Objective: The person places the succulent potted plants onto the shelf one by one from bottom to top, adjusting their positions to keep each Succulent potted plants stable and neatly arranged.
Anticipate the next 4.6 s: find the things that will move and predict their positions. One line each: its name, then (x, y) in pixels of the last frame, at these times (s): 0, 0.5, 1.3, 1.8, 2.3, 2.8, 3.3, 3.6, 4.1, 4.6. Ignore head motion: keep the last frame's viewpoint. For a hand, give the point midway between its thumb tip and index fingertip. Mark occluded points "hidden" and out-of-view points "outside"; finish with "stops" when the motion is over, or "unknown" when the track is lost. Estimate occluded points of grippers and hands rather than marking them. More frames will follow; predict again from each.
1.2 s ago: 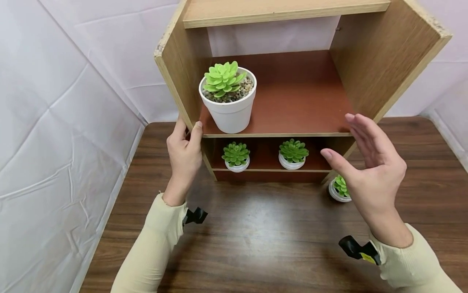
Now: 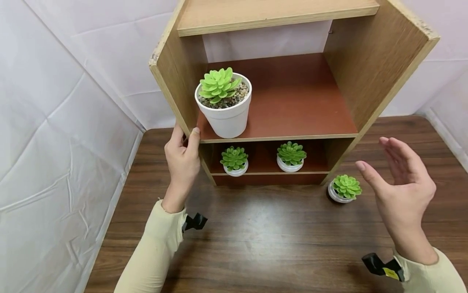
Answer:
right hand: (370, 152) (366, 160) (354, 168) (347, 174) (340, 178) (337, 181) (339, 182) (338, 183) stops

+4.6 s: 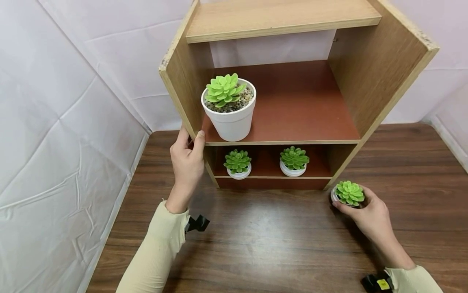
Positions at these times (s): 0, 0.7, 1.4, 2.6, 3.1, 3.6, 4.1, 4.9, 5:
small succulent in round white ribbed pot: (347, 195) (348, 195) (350, 194) (352, 188) (353, 187) (351, 184) (352, 182) (349, 179) (348, 179)
right hand: (342, 191) (342, 191) (342, 190) (345, 187) (345, 186) (343, 184) (342, 182) (340, 181) (339, 179)

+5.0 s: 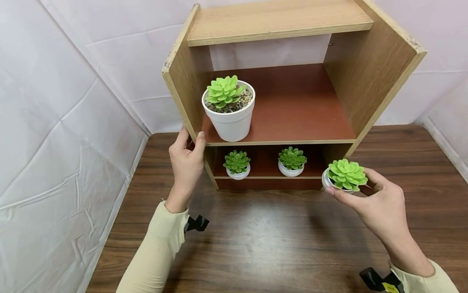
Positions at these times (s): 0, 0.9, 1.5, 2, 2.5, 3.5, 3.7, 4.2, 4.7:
small succulent in round white ribbed pot: (344, 177) (339, 172) (336, 168) (335, 165) (335, 161) (332, 152) (332, 149) (331, 147) (328, 139)
right hand: (336, 178) (331, 172) (328, 168) (327, 166) (327, 163) (323, 154) (323, 152) (322, 149) (318, 142)

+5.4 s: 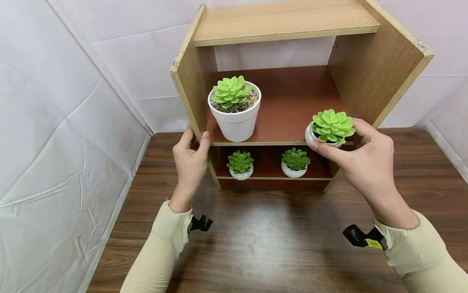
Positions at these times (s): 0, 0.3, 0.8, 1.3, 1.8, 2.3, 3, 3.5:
small succulent in round white ribbed pot: (329, 131) (325, 127) (318, 122) (316, 120) (315, 118) stops
right hand: (320, 134) (316, 130) (309, 126) (307, 123) (307, 121) (306, 121) (311, 124) (316, 134)

